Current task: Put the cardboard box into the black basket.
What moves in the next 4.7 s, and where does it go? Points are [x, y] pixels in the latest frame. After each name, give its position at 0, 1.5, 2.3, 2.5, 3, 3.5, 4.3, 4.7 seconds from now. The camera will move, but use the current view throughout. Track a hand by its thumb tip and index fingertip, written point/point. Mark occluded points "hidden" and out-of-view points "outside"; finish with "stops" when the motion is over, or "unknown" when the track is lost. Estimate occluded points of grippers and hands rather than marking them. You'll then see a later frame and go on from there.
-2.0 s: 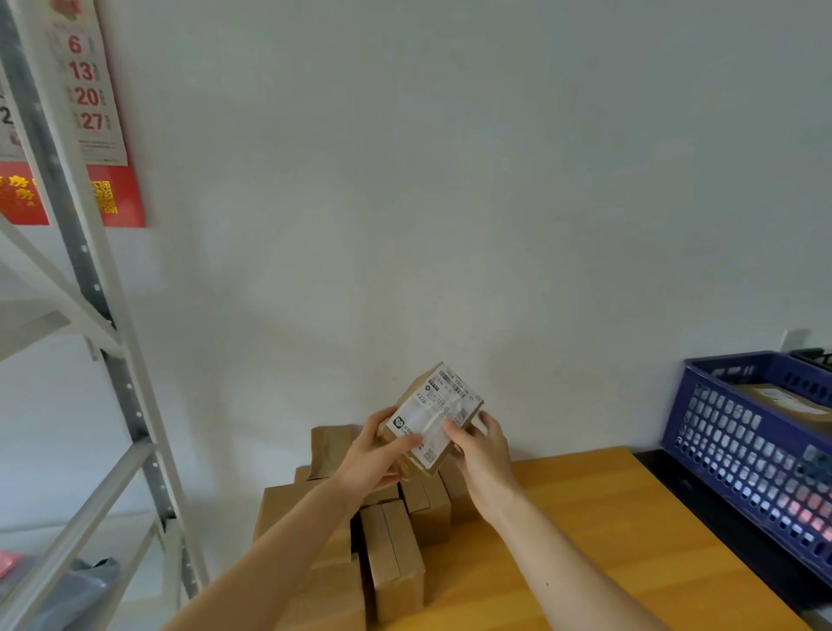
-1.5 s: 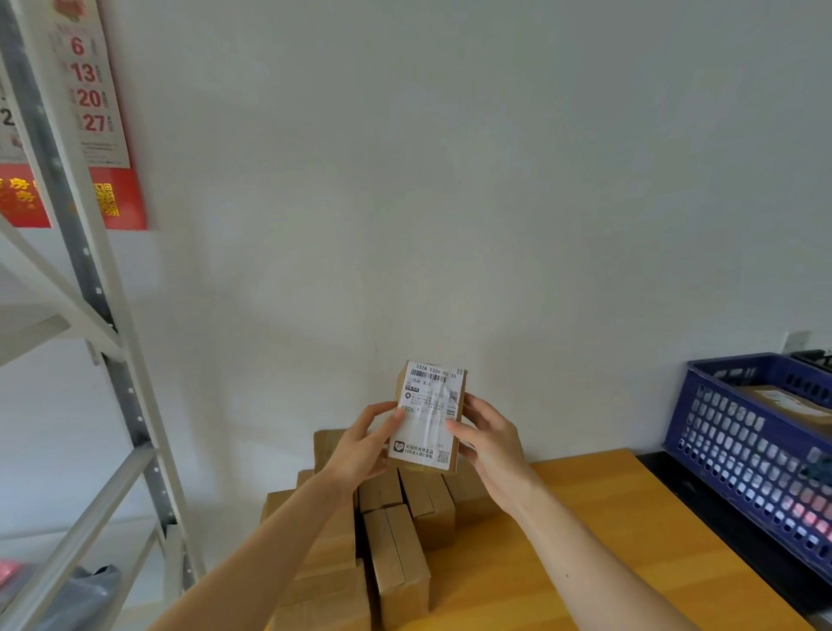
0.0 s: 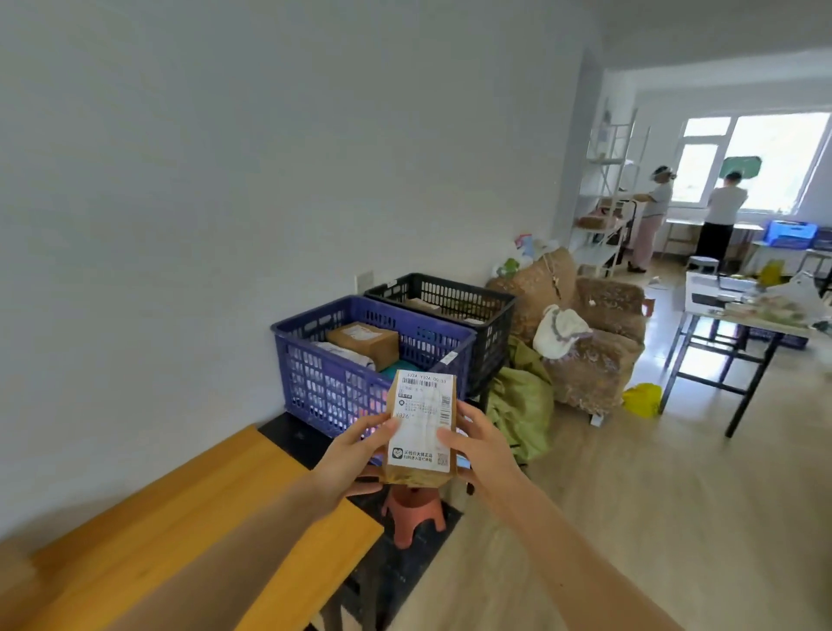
small cardboard box with white label: [421, 427] [502, 266] [466, 282] [463, 286] [460, 293] [457, 298] [457, 299] [468, 289]
left hand: [397, 419]/[396, 417] [490, 273]/[478, 272] [454, 294]/[447, 293] [451, 299]/[445, 298] [450, 311]/[448, 304] [453, 318]/[441, 312] [455, 321]/[440, 310] [444, 308]/[429, 299]
right hand: [437, 431]/[440, 402] [502, 274]/[497, 267] [465, 291]/[458, 287] [461, 295]/[454, 292] [457, 301]/[449, 300] [458, 310]/[447, 303] [457, 314]/[445, 305] [454, 303]/[443, 295]

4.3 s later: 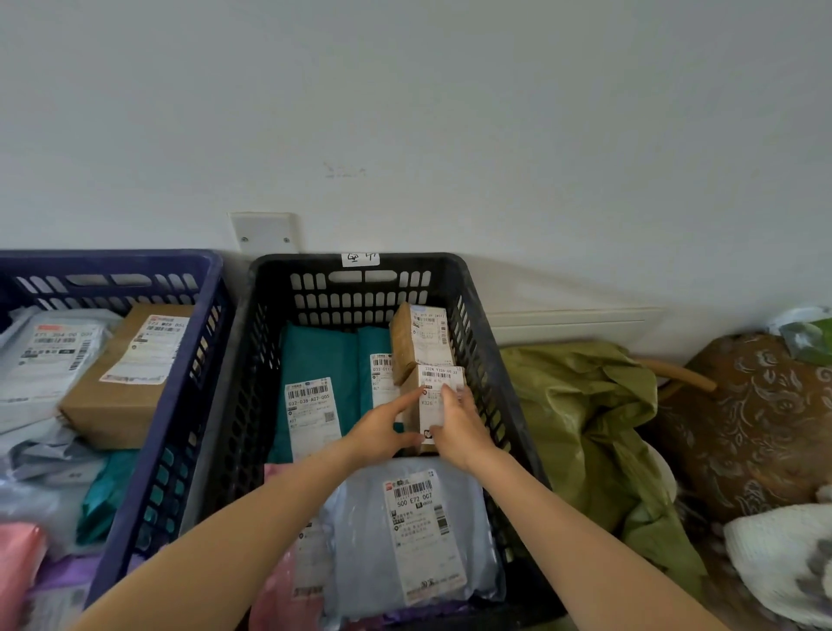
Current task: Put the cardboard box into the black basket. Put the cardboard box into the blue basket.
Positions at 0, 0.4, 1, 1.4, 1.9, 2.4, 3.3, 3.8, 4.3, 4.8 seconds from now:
small cardboard box with white label: [435, 405] [448, 418] [439, 432] hidden hidden hidden hidden hidden hidden hidden
left hand: [419, 436]/[422, 383] [379, 406]/[371, 356] outside outside unknown
right hand: [436, 425]/[443, 379] [423, 405]/[427, 362] [106, 427]/[109, 370] outside outside outside outside outside outside outside

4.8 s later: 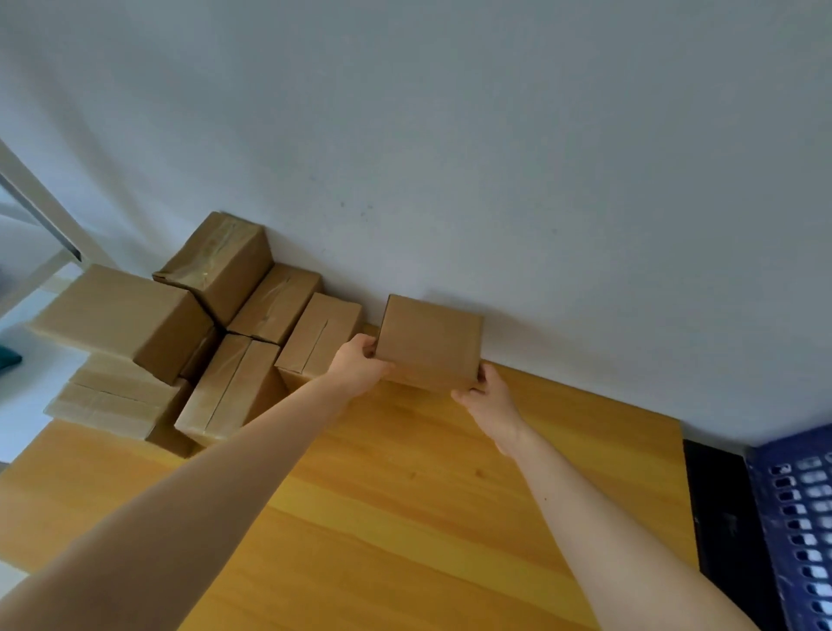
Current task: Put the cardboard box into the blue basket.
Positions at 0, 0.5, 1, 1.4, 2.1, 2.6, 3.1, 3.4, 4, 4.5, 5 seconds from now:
cardboard box with blue-marked label: [429, 342] [405, 342] [362, 335] [368, 362] [373, 385] [395, 398] [440, 357] [409, 338] [361, 360] outside outside
left hand: [392, 365]/[377, 339] [333, 364]/[334, 316] [236, 368]/[256, 283] [239, 392]/[257, 279] [223, 319]/[286, 290] [281, 344]/[306, 301] [331, 366]/[349, 298] [311, 364]/[333, 301] [255, 374]/[287, 307] [446, 624]/[493, 550] outside
right hand: [453, 391]/[462, 361] [440, 381]/[464, 357] [378, 462]/[442, 371] [436, 407]/[473, 386] [469, 417]/[455, 401] [416, 450]/[466, 390] [388, 413]/[457, 360] [388, 402]/[452, 340] [354, 442]/[405, 370] outside unknown

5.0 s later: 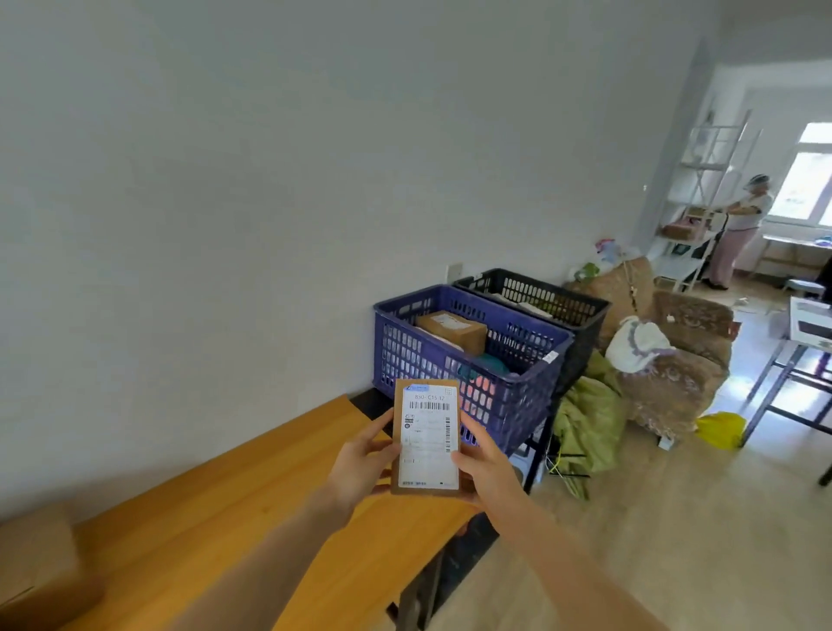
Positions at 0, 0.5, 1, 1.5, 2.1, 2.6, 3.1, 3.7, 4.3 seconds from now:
cardboard box with blue-marked label: [428, 437] [573, 413] [589, 353] [554, 308] [527, 328] [520, 350] [525, 361] stops
left hand: [400, 440]/[394, 405] [554, 416]/[540, 388] [575, 353]/[567, 331] [543, 313]/[533, 294] [521, 329]/[507, 320] [518, 353]/[494, 341] [524, 367]/[493, 353] [524, 369]/[496, 355] [519, 360]/[494, 346]
right hand: [447, 453]/[451, 411] [598, 428]/[588, 392] [607, 364]/[603, 336] [569, 313]/[563, 294] [537, 321]/[525, 310] [527, 347]/[514, 336] [534, 362]/[525, 346] [540, 371]/[505, 352] [528, 361]/[503, 345]

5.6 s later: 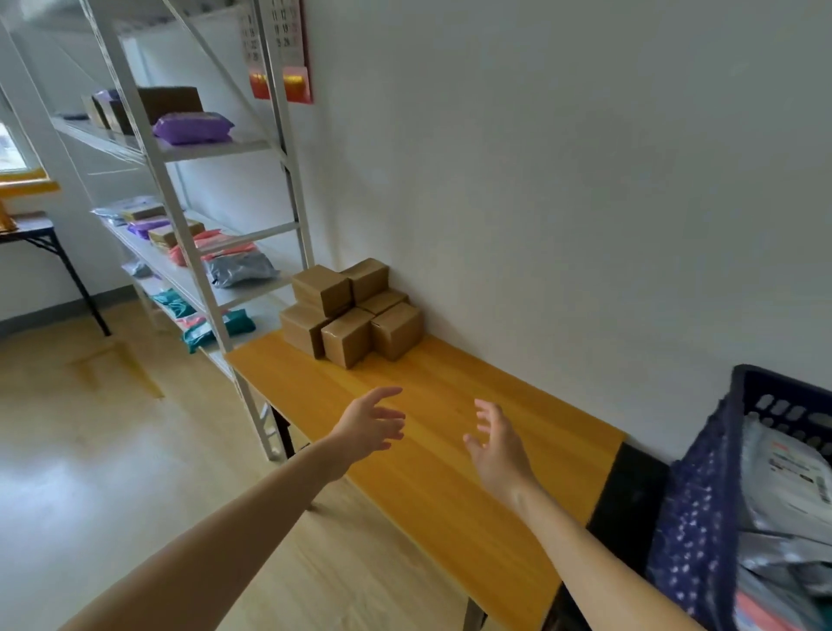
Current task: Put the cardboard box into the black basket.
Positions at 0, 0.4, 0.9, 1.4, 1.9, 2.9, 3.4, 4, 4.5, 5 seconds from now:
taped cardboard box with blue-marked label: [397, 329] [397, 329] [397, 329] [397, 329] [407, 338] [444, 302] [420, 325] [374, 299] [322, 291] [295, 299]
left hand: [404, 418]/[402, 389] [350, 386]/[354, 368] [366, 338]/[368, 325] [374, 323]/[370, 314] [380, 318]/[379, 319] [384, 306]/[405, 287] [356, 296]/[368, 305] [306, 281]/[329, 288] [247, 285]/[274, 270] [209, 288]/[242, 273]
right hand: [469, 430]/[475, 399] [416, 383]/[425, 363] [411, 345]/[417, 335] [399, 334]/[406, 330] [399, 324]/[414, 321] [406, 286]/[434, 301] [380, 311]/[400, 323] [349, 312]/[361, 289] [263, 295]/[279, 272] [231, 298]/[257, 274]

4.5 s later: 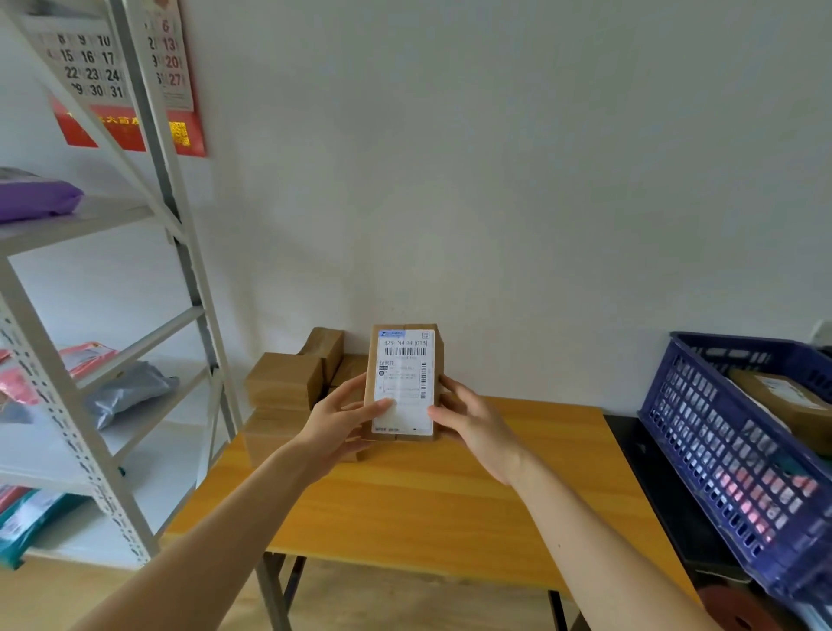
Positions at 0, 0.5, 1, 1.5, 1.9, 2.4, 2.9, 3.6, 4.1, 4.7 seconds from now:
taped cardboard box with blue-marked label: [404, 381] [370, 404] [548, 468] outside outside outside outside outside outside outside
left hand: [391, 406]/[380, 375] [343, 431]/[343, 394] [520, 485]/[513, 447] outside outside outside outside outside outside outside
right hand: [426, 410]/[426, 375] [387, 431]/[396, 388] [571, 501]/[584, 461] outside outside outside outside outside outside outside

